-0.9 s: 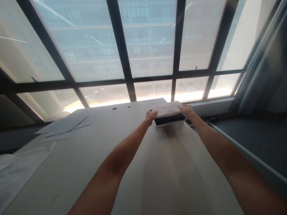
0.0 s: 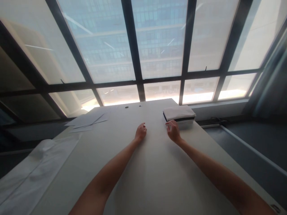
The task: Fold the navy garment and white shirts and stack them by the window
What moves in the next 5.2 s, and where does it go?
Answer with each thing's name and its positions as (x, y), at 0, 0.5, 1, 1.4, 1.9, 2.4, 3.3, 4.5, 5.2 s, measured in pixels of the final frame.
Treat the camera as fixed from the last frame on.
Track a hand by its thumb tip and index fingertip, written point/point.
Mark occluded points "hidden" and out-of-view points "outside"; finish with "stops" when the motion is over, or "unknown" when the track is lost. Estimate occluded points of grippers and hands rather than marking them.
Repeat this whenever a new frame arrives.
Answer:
white long-sleeved button shirt: (36, 170) (36, 170) (36, 170) (36, 170) (36, 170) outside (97, 176) (102, 177) (114, 168)
left hand: (145, 127)/(146, 123) (136, 145)/(138, 141) (137, 146)/(139, 141) (134, 148)/(137, 143) (62, 200)/(72, 185) outside (129, 174)/(122, 164) (101, 178)/(98, 169) (98, 180)/(95, 175)
right hand: (169, 126)/(165, 124) (138, 145)/(137, 140) (139, 147)/(136, 142) (140, 147)/(137, 143) (141, 148)/(138, 145) (142, 149)/(139, 145) (136, 165)/(131, 161) (128, 181)/(128, 185) (143, 154)/(140, 151)

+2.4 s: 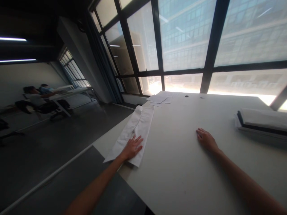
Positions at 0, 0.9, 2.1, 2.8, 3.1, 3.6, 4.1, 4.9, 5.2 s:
white long-sleeved button shirt: (136, 131) (165, 134) (169, 136) (176, 135) (175, 136) (168, 138) (165, 139) (164, 137) (169, 141)
left hand: (139, 146)/(141, 140) (186, 145)/(182, 137) (167, 137)/(165, 131) (165, 137)/(164, 133) (164, 136)/(164, 137) (143, 136)/(144, 139) (145, 138)/(147, 137) (149, 127)/(151, 123) (153, 132)/(152, 128)
right hand: (198, 135)/(196, 131) (194, 143)/(189, 139) (187, 149)/(185, 151) (202, 139)/(198, 135) (190, 145)/(189, 138) (190, 145)/(189, 138) (190, 145)/(189, 138) (176, 159)/(171, 152) (188, 159)/(185, 158)

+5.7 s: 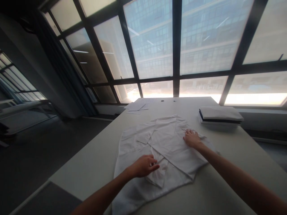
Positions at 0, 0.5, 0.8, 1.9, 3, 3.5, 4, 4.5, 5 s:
white long-sleeved button shirt: (159, 152) (159, 152) (155, 153) (163, 157) (163, 160) (165, 160) (164, 159) (162, 158) (163, 165)
left hand: (159, 166)/(157, 167) (145, 148)/(147, 141) (142, 147)/(144, 139) (160, 142)/(160, 136) (157, 147)/(158, 140) unknown
right hand: (185, 137)/(186, 134) (165, 165)/(167, 152) (164, 162)/(165, 150) (170, 138)/(170, 132) (177, 124)/(173, 121) (162, 123)/(163, 118) (162, 122)/(162, 117) (150, 153)/(149, 153) (218, 154)/(214, 152)

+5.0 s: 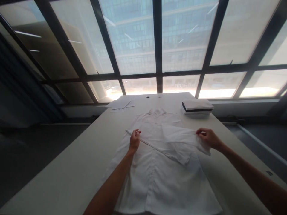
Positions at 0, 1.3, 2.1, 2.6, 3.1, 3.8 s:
white long-sleeved button shirt: (157, 155) (158, 150) (157, 148) (160, 147) (160, 147) (159, 154)
left hand: (138, 132)/(139, 130) (171, 141)/(168, 146) (144, 144)/(146, 137) (156, 143)/(156, 135) (158, 147)/(159, 139) (158, 145)/(159, 137)
right hand: (200, 135)/(197, 135) (183, 134)/(179, 133) (176, 140)/(174, 135) (175, 141)/(174, 135) (176, 140)/(174, 134) (169, 144)/(169, 137)

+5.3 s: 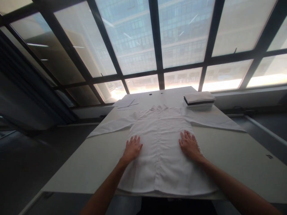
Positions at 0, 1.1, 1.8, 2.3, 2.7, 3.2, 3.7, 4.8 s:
right hand: (180, 140)/(181, 133) (172, 157)/(168, 145) (196, 142)/(194, 135) (193, 145)/(190, 138) (175, 168)/(170, 155) (158, 167)/(159, 153) (160, 164)/(163, 152) (163, 165)/(165, 153)

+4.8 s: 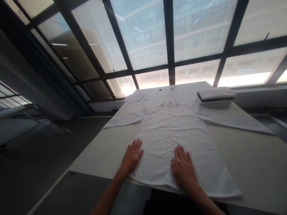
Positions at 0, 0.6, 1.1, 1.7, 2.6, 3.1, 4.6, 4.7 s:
left hand: (142, 151)/(142, 142) (165, 142)/(164, 133) (170, 136)/(168, 129) (170, 137)/(169, 129) (170, 137)/(169, 129) (171, 140)/(169, 132) (152, 124)/(149, 120) (151, 124)/(149, 120)

